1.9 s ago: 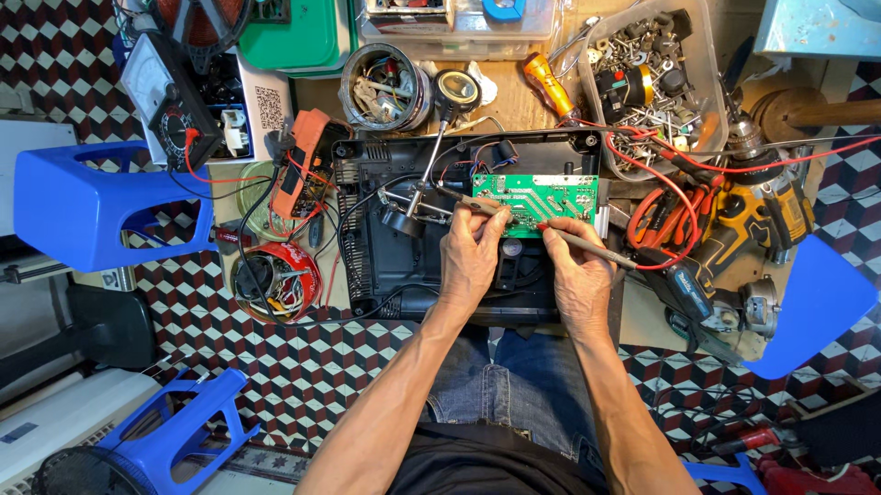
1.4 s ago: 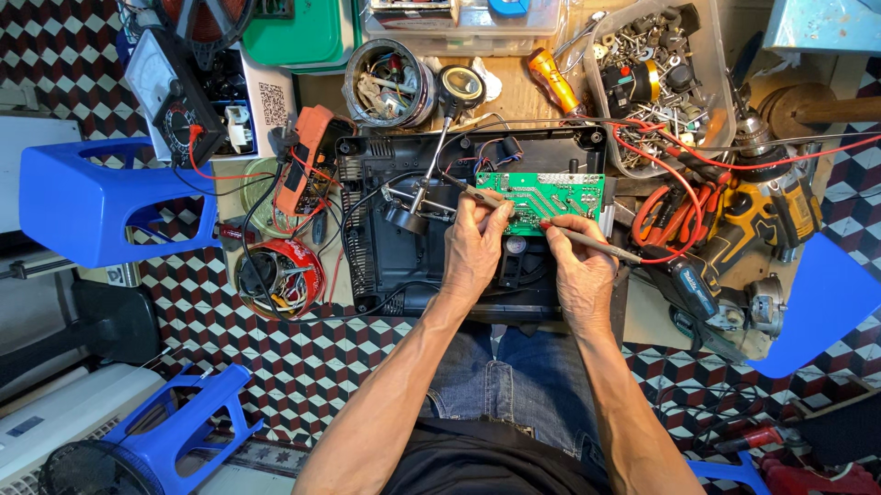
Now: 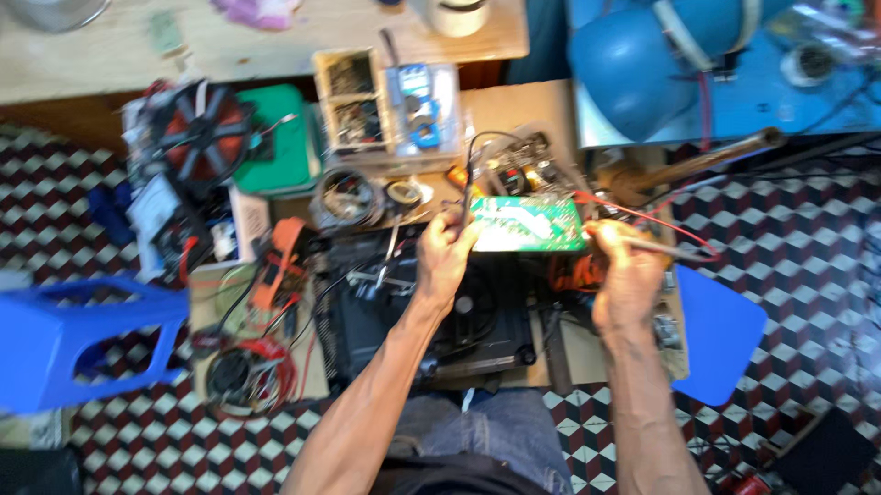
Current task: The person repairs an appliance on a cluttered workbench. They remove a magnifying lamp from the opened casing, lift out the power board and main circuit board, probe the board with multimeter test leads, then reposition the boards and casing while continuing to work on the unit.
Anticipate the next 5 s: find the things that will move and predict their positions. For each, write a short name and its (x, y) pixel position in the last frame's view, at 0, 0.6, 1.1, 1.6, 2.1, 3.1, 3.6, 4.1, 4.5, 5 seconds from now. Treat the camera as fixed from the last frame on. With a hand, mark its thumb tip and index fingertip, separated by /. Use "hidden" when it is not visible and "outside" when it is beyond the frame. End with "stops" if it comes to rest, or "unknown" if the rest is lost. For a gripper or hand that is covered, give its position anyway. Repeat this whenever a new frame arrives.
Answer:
green circuit board: (526, 224) (453, 244) (445, 268) (453, 246) (461, 204) (497, 224) (476, 202) (458, 207) (440, 197) (459, 188)
round tin can of scraps: (347, 201) (347, 201) (343, 185) (485, 176) (514, 304) (505, 255) (514, 263) (599, 340) (618, 267) (611, 250)
test probe with black lead: (467, 203) (417, 247) (428, 278) (414, 235) (399, 188) (427, 227) (404, 200) (392, 200) (375, 195) (397, 187)
test probe with red lead: (650, 246) hidden hidden hidden hidden hidden hidden (546, 289) stops
left hand: (478, 228)/(471, 219) (423, 255)/(419, 254) (429, 283)/(424, 281) (414, 244)/(411, 245) (412, 219)/(408, 211) (439, 253)/(435, 242) (422, 232)/(414, 223) (412, 236)/(403, 228) (397, 224)/(388, 216) (415, 217)/(406, 210)
right hand: (603, 232)/(602, 223) (499, 256)/(503, 241) (291, 175)/(304, 167) (491, 189)/(488, 196) (535, 327)/(525, 335) (524, 247)/(520, 269) (541, 280)/(537, 282) (641, 369)/(623, 373) (659, 288)/(642, 297) (645, 260)/(635, 266)

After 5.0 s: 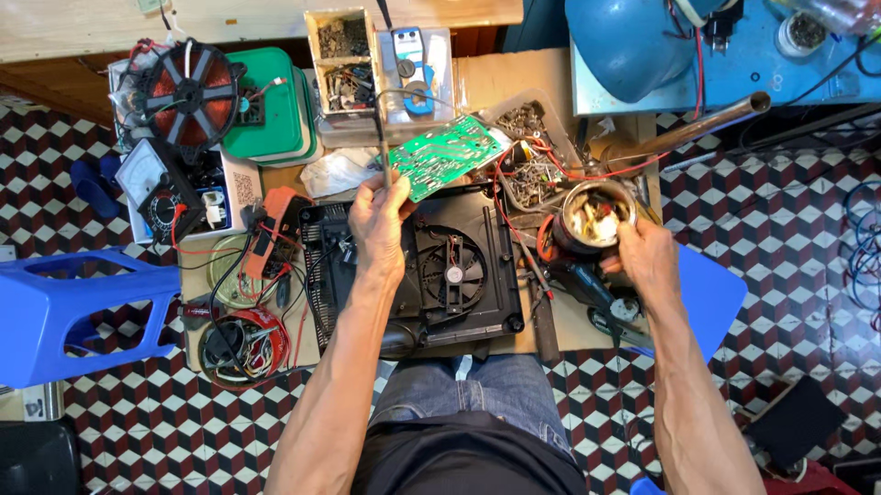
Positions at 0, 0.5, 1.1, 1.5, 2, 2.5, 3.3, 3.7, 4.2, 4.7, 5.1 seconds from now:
green circuit board: (445, 155) (453, 137) (487, 175) (479, 182) (458, 178) (435, 147) (426, 143) (432, 142) (418, 127) (423, 124) (456, 164)
round tin can of scraps: (592, 220) (593, 212) (593, 212) (593, 212) (593, 212) (593, 212) (593, 212) (593, 212) (594, 206) (484, 208) (480, 205)
test probe with black lead: (384, 154) (391, 136) (452, 176) (448, 189) (411, 171) (375, 153) (370, 146) (372, 145) (361, 138) (368, 145) (406, 175)
black appliance casing: (412, 272) (412, 272) (415, 266) (424, 270) (402, 281) (376, 291) (376, 293) (356, 291) stops
magnifier on metal stand: (344, 247) (344, 247) (344, 247) (344, 247) (337, 231) (332, 236) (324, 229) (304, 231) stops
left hand: (402, 183)/(393, 177) (410, 159)/(402, 155) (460, 198)/(455, 195) (456, 205)/(452, 201) (421, 202)/(420, 198) (396, 180)/(387, 176) (388, 173)/(381, 170) (392, 175)/(385, 173) (379, 165)/(371, 160) (384, 168)/(379, 165) (418, 201)/(414, 195)
right hand: (621, 226)/(612, 233) (576, 278)/(573, 275) (508, 263)/(511, 286) (508, 267)/(512, 285) (493, 262)/(504, 282) (471, 270)/(474, 286) (481, 248)/(470, 260) (459, 259)/(460, 262) (606, 209)/(600, 211) (514, 213)/(499, 223) (497, 196)/(500, 175)

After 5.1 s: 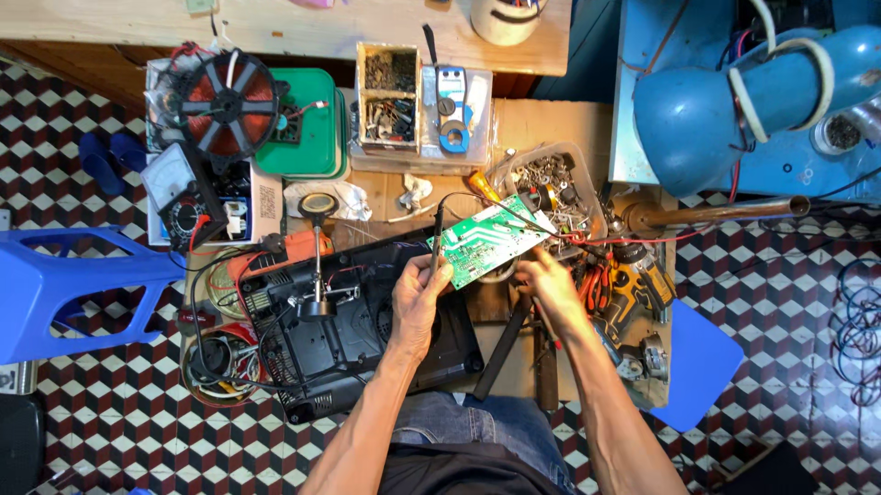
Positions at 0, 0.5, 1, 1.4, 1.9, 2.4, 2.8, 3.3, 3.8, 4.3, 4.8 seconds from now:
green circuit board: (490, 241) (507, 252) (474, 220) (477, 220) (480, 230) (479, 269) (478, 270) (491, 268) stops
round tin can of scraps: (501, 267) (492, 265) (482, 263) (482, 263) (482, 263) hidden hidden hidden hidden hidden hidden
test probe with black lead: (436, 239) (453, 262) (409, 234) (407, 256) (406, 232) (433, 283) (416, 277) (443, 263) (471, 230) (449, 241) (447, 243)
test probe with red lead: (545, 319) (545, 319) (545, 319) (545, 319) (545, 319) (545, 319) (545, 319) (530, 308) (593, 307) (570, 266) (581, 262)
left hand: (446, 269)/(441, 259) (466, 284)/(461, 276) (422, 244)/(421, 242) (415, 242)/(416, 239) (418, 258)/(419, 253) (446, 306)/(448, 295) (419, 293)/(431, 290) (442, 277)/(460, 277) (482, 245)/(473, 236) (473, 259)/(471, 249) (470, 260)/(463, 250)
right hand: (521, 265)/(526, 241) (552, 250)/(546, 240) (544, 203)/(527, 208) (558, 202)/(536, 198) (564, 213)/(544, 215) (546, 251)/(538, 243) (603, 298)/(594, 287) (528, 324)/(542, 327) (594, 293)/(587, 300) (534, 264)/(537, 251) (545, 258)/(548, 253)

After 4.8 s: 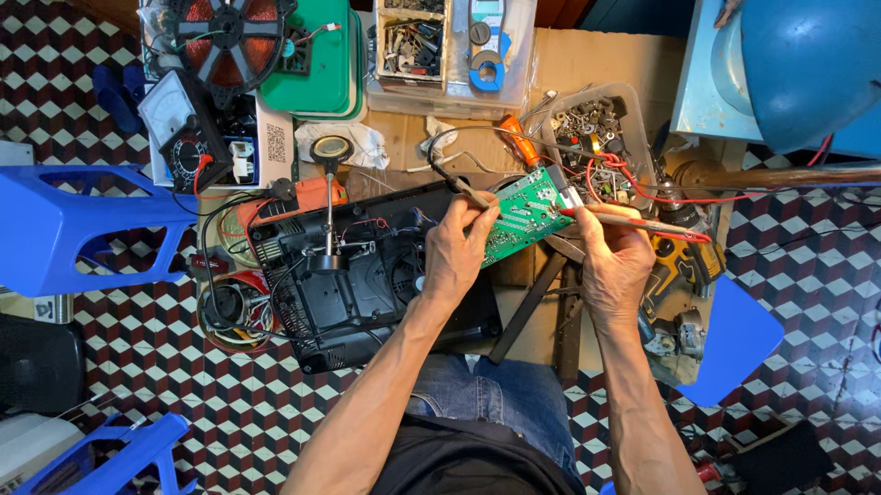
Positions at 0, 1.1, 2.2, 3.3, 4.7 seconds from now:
green circuit board: (523, 216) (508, 209) stops
test probe with black lead: (468, 193) (449, 195) (464, 197) (447, 209) (426, 202)
test probe with red lead: (626, 221) (613, 242) (616, 264) (548, 260) (545, 258)
left hand: (494, 213)/(486, 201) (462, 221)/(457, 216) (472, 224)/(464, 213) (473, 223)/(460, 216) (446, 221)/(438, 216)
right hand: (583, 215)/(587, 209) (569, 225)/(569, 211) (565, 240)/(569, 227) (506, 250)/(505, 239) (503, 247)/(501, 235)

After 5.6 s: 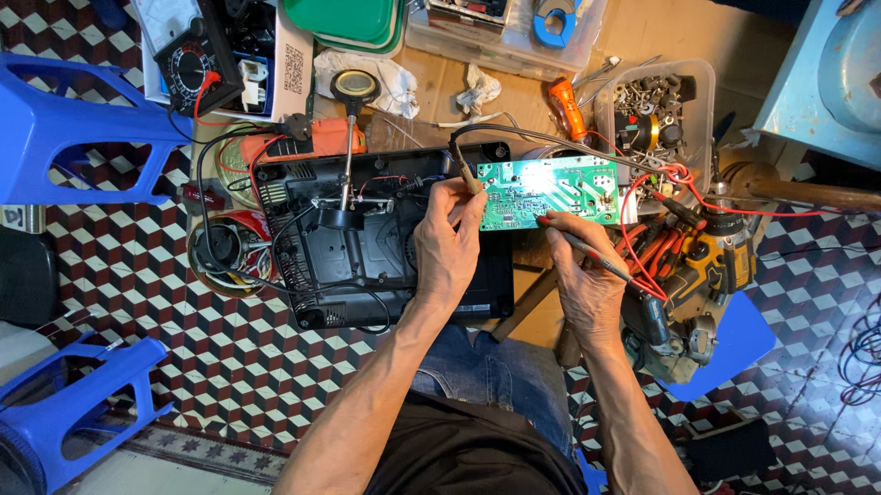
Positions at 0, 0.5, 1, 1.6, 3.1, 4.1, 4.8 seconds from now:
test probe with red lead: (589, 252) (584, 251) (584, 246) (577, 240) (572, 233) (569, 232) (604, 238)
right hand: (552, 236)/(551, 220) (545, 237)/(547, 221) (546, 233)/(548, 219) (541, 229)/(543, 215) (531, 222)/(536, 206) (530, 222)/(533, 207) (563, 217)/(565, 203)

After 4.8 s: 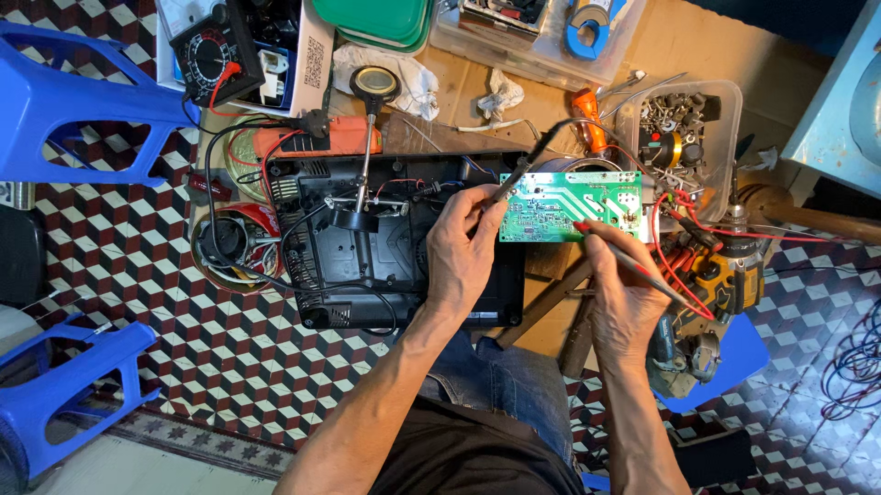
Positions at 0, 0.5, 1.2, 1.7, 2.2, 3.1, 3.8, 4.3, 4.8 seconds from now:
test probe with black lead: (509, 184) (520, 189) (525, 191) (529, 197) stops
left hand: (502, 205)/(497, 193) (541, 216)/(526, 206) (550, 218)/(535, 209) (556, 221)/(542, 208) (561, 221)/(549, 207) (559, 221)/(546, 209) stops

